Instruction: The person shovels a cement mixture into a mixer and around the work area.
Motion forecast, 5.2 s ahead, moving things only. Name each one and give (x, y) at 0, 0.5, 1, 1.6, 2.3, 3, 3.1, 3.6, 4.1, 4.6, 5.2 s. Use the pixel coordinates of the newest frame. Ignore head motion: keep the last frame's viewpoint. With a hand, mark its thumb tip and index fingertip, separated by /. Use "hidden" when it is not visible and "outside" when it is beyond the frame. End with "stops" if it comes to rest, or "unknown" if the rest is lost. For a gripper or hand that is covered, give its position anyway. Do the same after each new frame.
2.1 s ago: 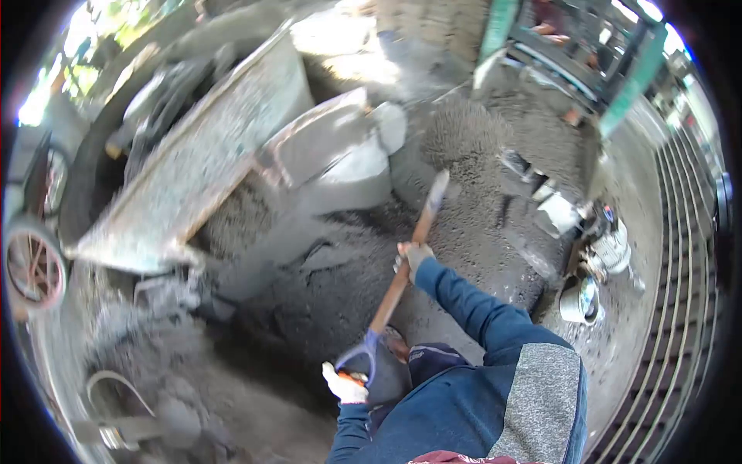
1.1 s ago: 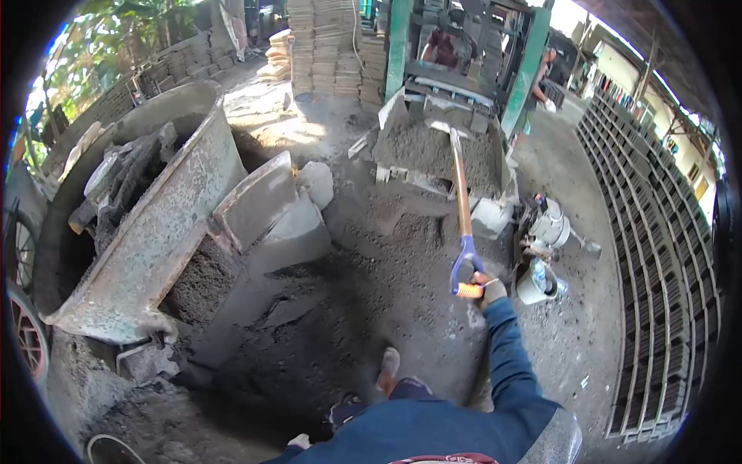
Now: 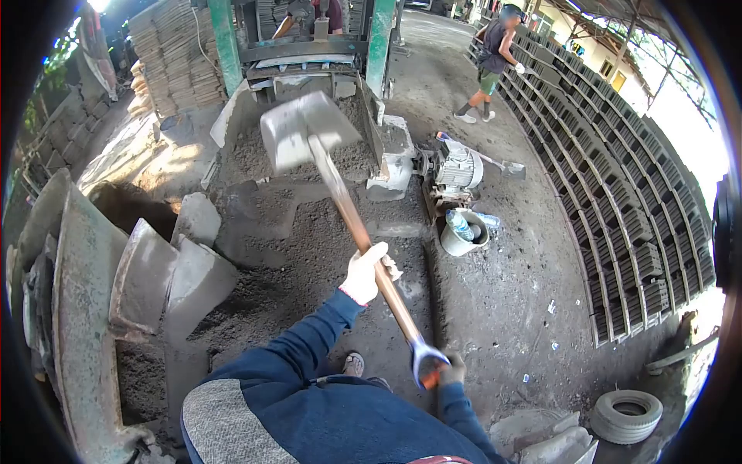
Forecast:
shovel with wooden shaft and blue D-grip: (357, 232) (344, 241) (326, 177) (364, 236) (340, 166) (403, 186) (380, 175) (316, 129) (334, 209) (324, 366) (336, 463)
left hand: (385, 246)/(381, 252) (360, 226)/(357, 228) (327, 146)/(329, 149) (376, 220)/(377, 222) (343, 124)/(341, 129) (365, 164)/(411, 179) (342, 161)/(392, 172) (296, 120)/(308, 125) (339, 181)/(338, 186) (292, 373)/(301, 374) outside
right hand: (439, 362)/(441, 354) (460, 397)/(458, 386) (383, 293)/(392, 286) (431, 389)/(424, 384) (378, 256)/(373, 261) unknown

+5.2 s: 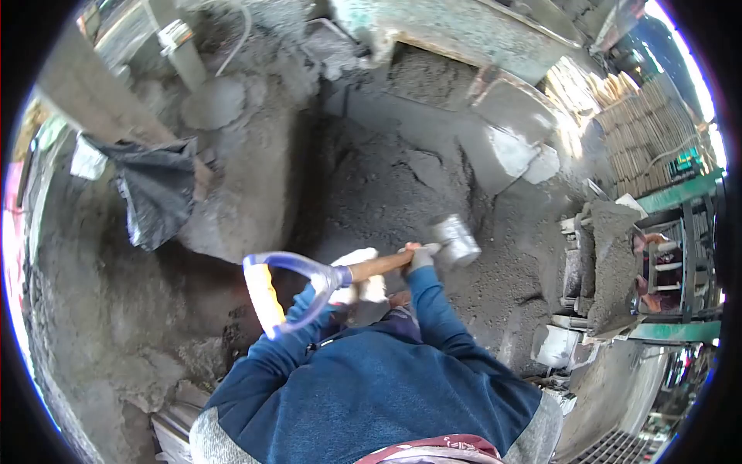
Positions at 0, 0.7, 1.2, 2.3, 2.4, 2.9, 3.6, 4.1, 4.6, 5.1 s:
shovel with wooden shaft and blue D-grip: (373, 267) (320, 297) (319, 252) (561, 199) (581, 204) (416, 222) (349, 248) (422, 240) (614, 203) (574, 263)
left hand: (384, 271)/(382, 270) (272, 394)/(279, 393) (271, 305)/(283, 313) (502, 185)/(492, 189) (536, 214)/(531, 198) (310, 250)/(315, 266) (290, 276)/(302, 287) (306, 272)/(319, 288) (586, 197)/(590, 186) (468, 249)/(477, 245)
right hand: (414, 240)/(409, 246) (311, 303)/(313, 305) (315, 250)/(318, 251) (581, 199)/(578, 203) (600, 205)/(596, 208) (421, 205)/(419, 212) (344, 244)/(345, 245) (411, 232)/(413, 234) (621, 203)/(618, 205) (574, 255)/(573, 256)

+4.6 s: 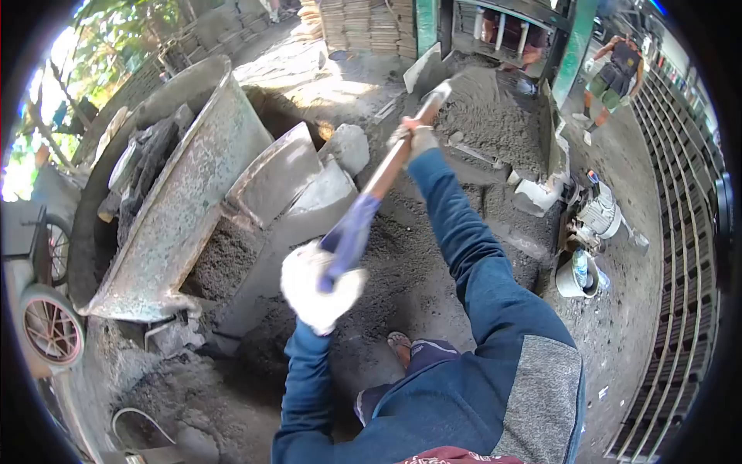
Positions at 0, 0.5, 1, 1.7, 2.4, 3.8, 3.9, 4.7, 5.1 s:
shovel with wooden shaft and blue D-grip: (392, 162) (446, 251) (384, 429) (218, 388) (228, 411) (300, 424) (305, 437) (406, 450) (372, 432)
left hand: (355, 268)/(339, 263) (375, 379)/(374, 373) outside (242, 437)/(230, 437) (259, 460)/(249, 456) (360, 461)/(356, 459) outside outside outside
right hand: (404, 118)/(405, 123) (437, 243)/(439, 242) (381, 378)/(383, 379) (226, 368)/(230, 367) (241, 400)/(246, 399) (316, 426)/(319, 422) (318, 432)/(320, 428) (409, 447)/(409, 446) (370, 427)/(373, 425)

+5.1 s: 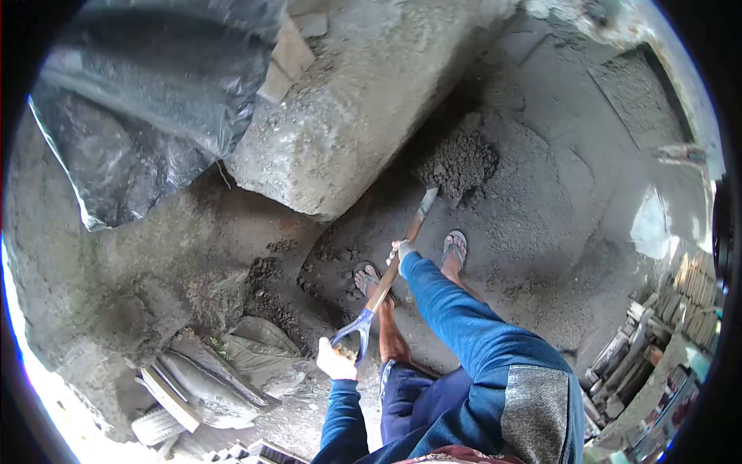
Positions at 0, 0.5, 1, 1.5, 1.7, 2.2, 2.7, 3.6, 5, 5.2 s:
shovel with wooden shaft and blue D-grip: (398, 258) (506, 307) hidden (668, 406) hidden (670, 311) (676, 296) (609, 347) (602, 411) (568, 403)
left hand: (320, 339)/(334, 348) (343, 335)/(357, 359) unknown
right hand: (390, 241)/(393, 245) (493, 291)/(492, 295) unknown

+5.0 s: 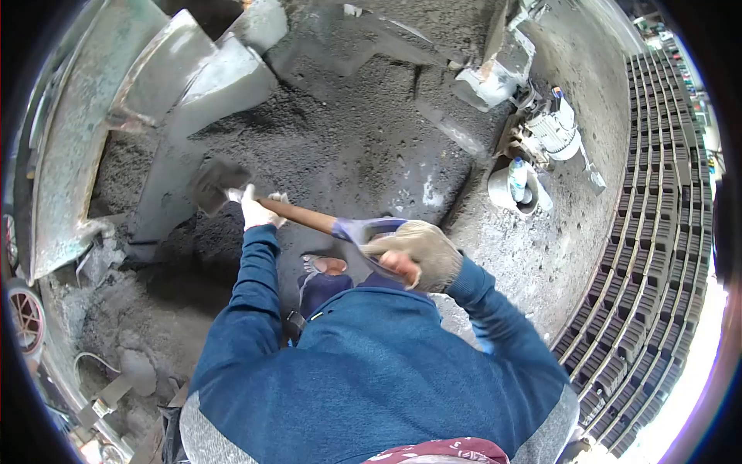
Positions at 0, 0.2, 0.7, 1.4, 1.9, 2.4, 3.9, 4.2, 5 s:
shovel with wooden shaft and blue D-grip: (296, 213) (347, 203) (407, 216) (336, 163) (363, 138) (457, 42) (416, 79) (396, 171) (412, 155)
left hand: (252, 187)/(267, 194) (319, 182)/(327, 191) (417, 208)/(417, 214) (332, 137)/(338, 143) (373, 108)/(368, 115) (475, 13)/(471, 16) (440, 40)/(434, 44) (423, 164)/(416, 166) (426, 100)/(433, 140)
right hand: (378, 266)/(368, 229) (462, 242)/(469, 227) (457, 298)/(458, 298) (413, 245)/(414, 246) (433, 293)/(433, 294) (421, 212)/(461, 200) (397, 284)/(396, 285) (351, 352)/(350, 351) (361, 350)/(361, 343)

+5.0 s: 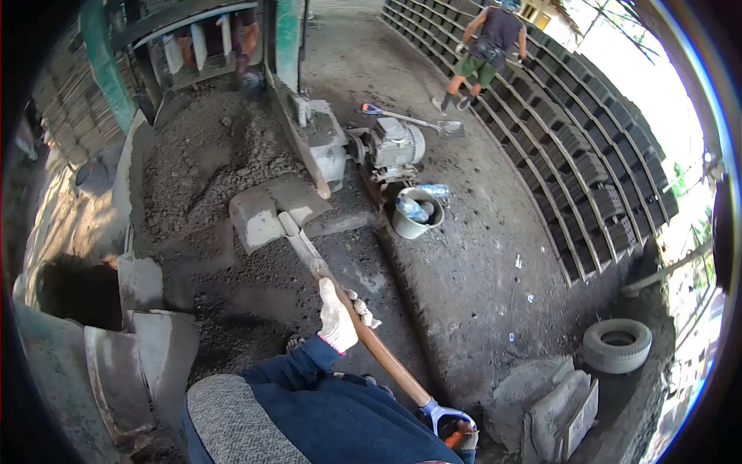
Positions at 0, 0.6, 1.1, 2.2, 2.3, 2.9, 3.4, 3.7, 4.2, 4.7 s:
shovel with wooden shaft and blue D-grip: (343, 302) (283, 195) (369, 255) (282, 320) (289, 358) outside outside outside outside outside
left hand: (319, 277)/(350, 294) (252, 137)/(268, 155) (316, 238)/(386, 243) (276, 313)/(284, 313) (260, 353)/(267, 356) outside outside outside outside outside
right hand: (453, 422)/(447, 419) (439, 333)/(434, 334) unknown

